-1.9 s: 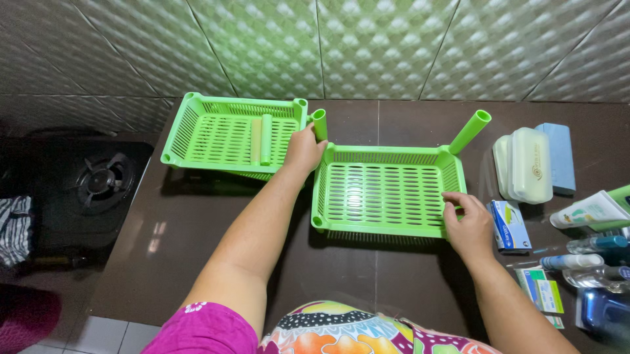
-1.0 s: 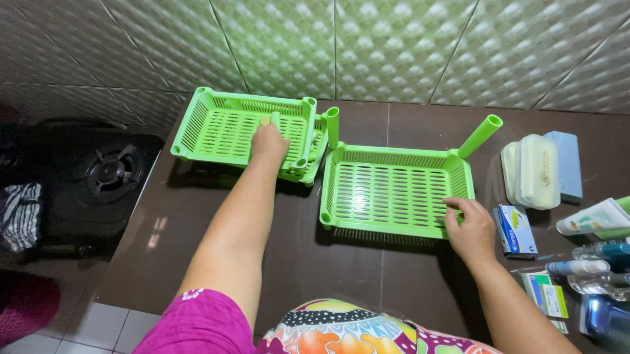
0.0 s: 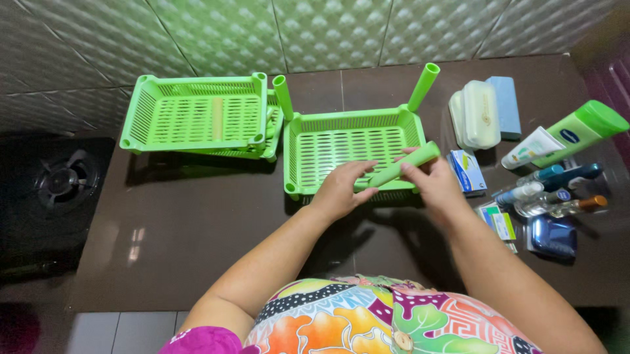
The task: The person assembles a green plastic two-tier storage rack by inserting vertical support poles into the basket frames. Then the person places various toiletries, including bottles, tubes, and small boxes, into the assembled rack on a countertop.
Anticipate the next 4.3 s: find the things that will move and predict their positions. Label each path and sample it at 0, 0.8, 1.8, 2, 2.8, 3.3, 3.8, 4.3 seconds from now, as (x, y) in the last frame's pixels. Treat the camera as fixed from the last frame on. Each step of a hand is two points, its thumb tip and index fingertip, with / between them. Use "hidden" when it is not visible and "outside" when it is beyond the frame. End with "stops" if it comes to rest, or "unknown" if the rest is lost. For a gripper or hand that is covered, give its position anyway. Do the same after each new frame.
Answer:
green plastic support pole: (404, 165) (436, 166) (392, 173) stops
yellowish-green plastic support pole: (218, 119) (218, 119) (218, 119) (216, 107) (260, 151) (272, 174) (272, 172) (272, 192)
left hand: (373, 191)/(374, 165) (358, 192)/(358, 182) (281, 121)/(278, 113) (237, 118)/(223, 113) (279, 165)/(275, 147) (291, 182)/(283, 170) (293, 183)/(283, 169) (234, 159)/(222, 155)
right hand: (405, 164)/(406, 151) (422, 168)/(443, 161) (424, 215)/(433, 211) (415, 226)/(426, 231) (393, 222)/(397, 215) (392, 221)/(395, 214) (389, 223)/(391, 214) (389, 225)/(391, 217)

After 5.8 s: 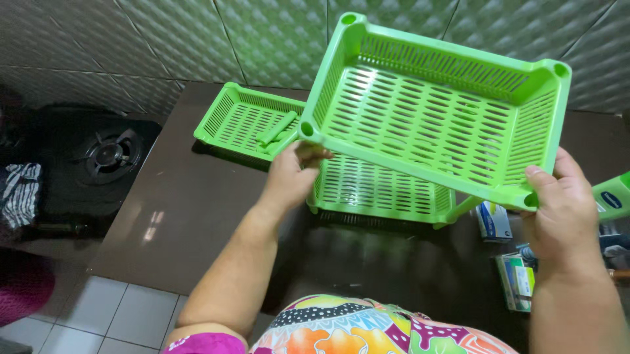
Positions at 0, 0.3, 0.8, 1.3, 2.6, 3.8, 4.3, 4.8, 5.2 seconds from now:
green slotted plastic basket: (433, 116) (411, 138) (408, 149) stops
left hand: (315, 165)/(323, 151) (313, 106)/(307, 84) (327, 103)/(328, 87) (326, 96)/(332, 84) (332, 101)/(335, 85) (322, 92)/(338, 87) (314, 80)/(341, 88) (319, 81)/(344, 92) (325, 84)/(339, 89)
right hand: (531, 166)/(528, 151) (527, 172)/(511, 151) (515, 172)/(501, 155) (511, 177)/(511, 153) (515, 173)/(523, 147) (508, 179)/(518, 155) (512, 178)/(519, 152) (513, 177)/(527, 154) (513, 175)/(525, 153)

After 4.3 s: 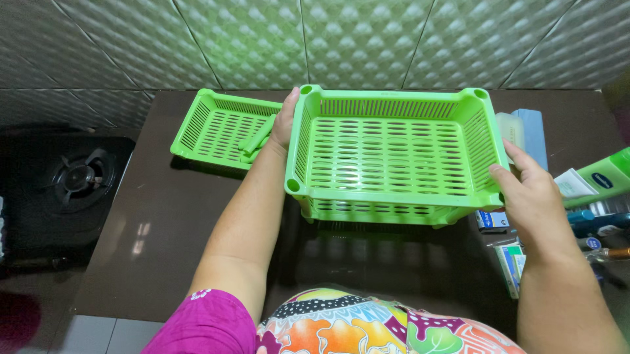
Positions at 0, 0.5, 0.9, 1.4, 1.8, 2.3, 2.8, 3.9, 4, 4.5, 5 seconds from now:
left hand: (293, 88)/(321, 93) (298, 88)/(324, 97) (305, 91)/(319, 94) (278, 109)/(285, 110) (287, 188)/(306, 181) (325, 189)/(306, 175) (325, 190)/(308, 182) (307, 188)/(310, 180) (306, 187)/(311, 179) (307, 187)/(310, 183) (307, 90)/(302, 90)
right hand: (493, 167)/(497, 142) (495, 166)/(505, 143) (494, 165)/(503, 141) (497, 163)/(504, 141) (499, 160)/(505, 138) (499, 156)/(503, 134) (499, 157)/(504, 137) (499, 158)/(507, 138) (496, 155)/(502, 137) (493, 161)/(500, 141) (480, 88)/(474, 94)

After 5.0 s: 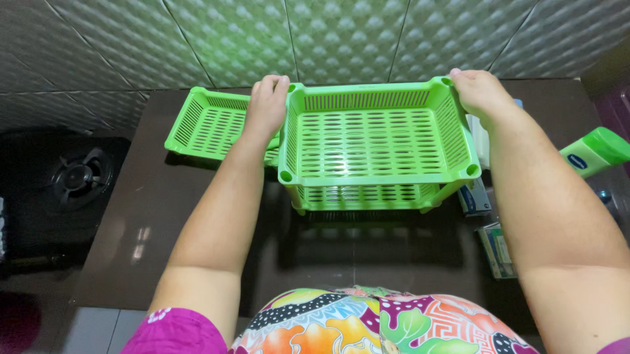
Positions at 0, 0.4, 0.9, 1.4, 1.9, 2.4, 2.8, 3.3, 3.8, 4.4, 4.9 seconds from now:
green plastic support pole: (249, 129) (249, 129) (249, 129) (249, 129) (249, 129) (249, 129) (248, 120) (223, 63) (262, 53) (273, 54) (275, 61)
left hand: (284, 81)/(281, 81) (290, 74)/(289, 87) (288, 69)/(286, 83) (308, 133)/(277, 107) (304, 135)/(278, 110) (250, 134)/(242, 125) (244, 132)/(244, 130) (241, 78)/(237, 65) (279, 72)/(275, 56) (288, 79)/(282, 62) (268, 89)/(268, 83)
right hand: (455, 74)/(451, 80) (446, 73)/(444, 85) (448, 67)/(447, 78) (416, 124)/(441, 95) (414, 131)/(441, 99) (413, 135)/(439, 98) (412, 140)/(435, 103) (412, 144)/(436, 104) (413, 147)/(436, 106) stops

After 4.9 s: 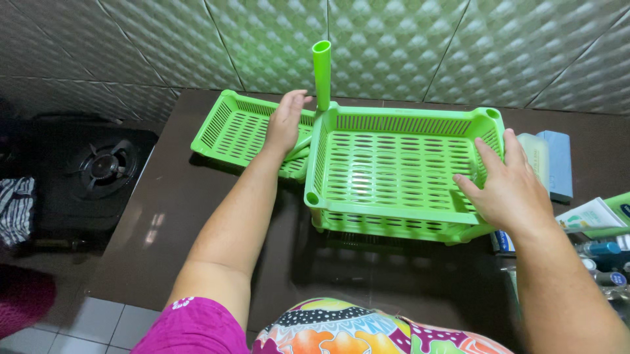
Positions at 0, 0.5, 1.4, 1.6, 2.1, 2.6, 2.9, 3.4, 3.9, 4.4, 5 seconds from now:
green plastic support pole: (299, 148) (284, 137) (302, 177) (300, 176) (309, 168) (309, 176) stops
green plastic support pole: (285, 171) (285, 171) (285, 171) (285, 171) (285, 171) (285, 171) (287, 170) (235, 139) (485, 223) (550, 78) (535, 59)
left hand: (306, 102)/(306, 95) (280, 147)/(279, 140) (314, 191)/(307, 168) (313, 190)/(303, 166) (320, 188)/(311, 166) (286, 161)/(279, 143) (279, 166)/(280, 158) (253, 133)/(244, 110) (419, 219)/(414, 180) (414, 212)/(412, 202) (414, 212)/(409, 203)
right hand: (456, 179)/(480, 138) (457, 179)/(481, 141) (456, 179)/(475, 142) (456, 178)/(474, 143) (454, 178)/(472, 143) (454, 181)/(471, 145) (457, 182)/(474, 147) (451, 173)/(464, 133) (447, 208)/(448, 177) (529, 74)/(535, 73) (519, 79)/(523, 67)

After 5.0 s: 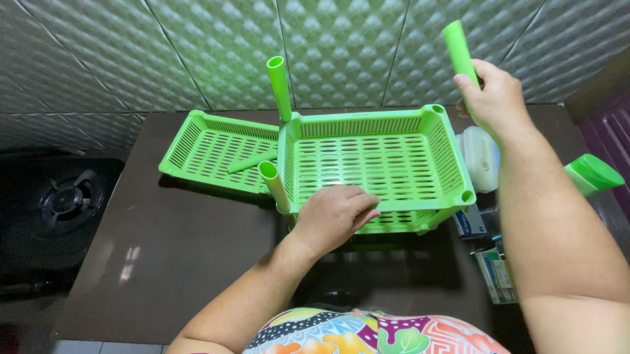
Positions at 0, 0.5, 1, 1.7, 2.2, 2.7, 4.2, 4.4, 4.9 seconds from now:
green plastic support pole: (463, 64) (480, 84) (465, 74) (466, 72) (460, 74) (459, 80) stops
green plastic support pole: (251, 162) (251, 162) (251, 162) (251, 162) (251, 162) (251, 162) (258, 162) (253, 162) (206, 91)
left hand: (377, 212)/(372, 205) (377, 211)/(372, 204) (377, 212)/(372, 205) (378, 211)/(374, 203) (378, 211)/(375, 201) (341, 233)/(329, 219) (253, 173)/(245, 155) (239, 169)/(238, 164) (220, 148)/(206, 119)
right hand: (459, 82)/(462, 71) (481, 82)/(490, 72) (465, 66)/(481, 58) (460, 65)/(468, 60) (452, 73)/(462, 67) (442, 151)/(457, 129) (415, 175)/(443, 140) (415, 176)/(445, 140) (408, 173)/(414, 135)

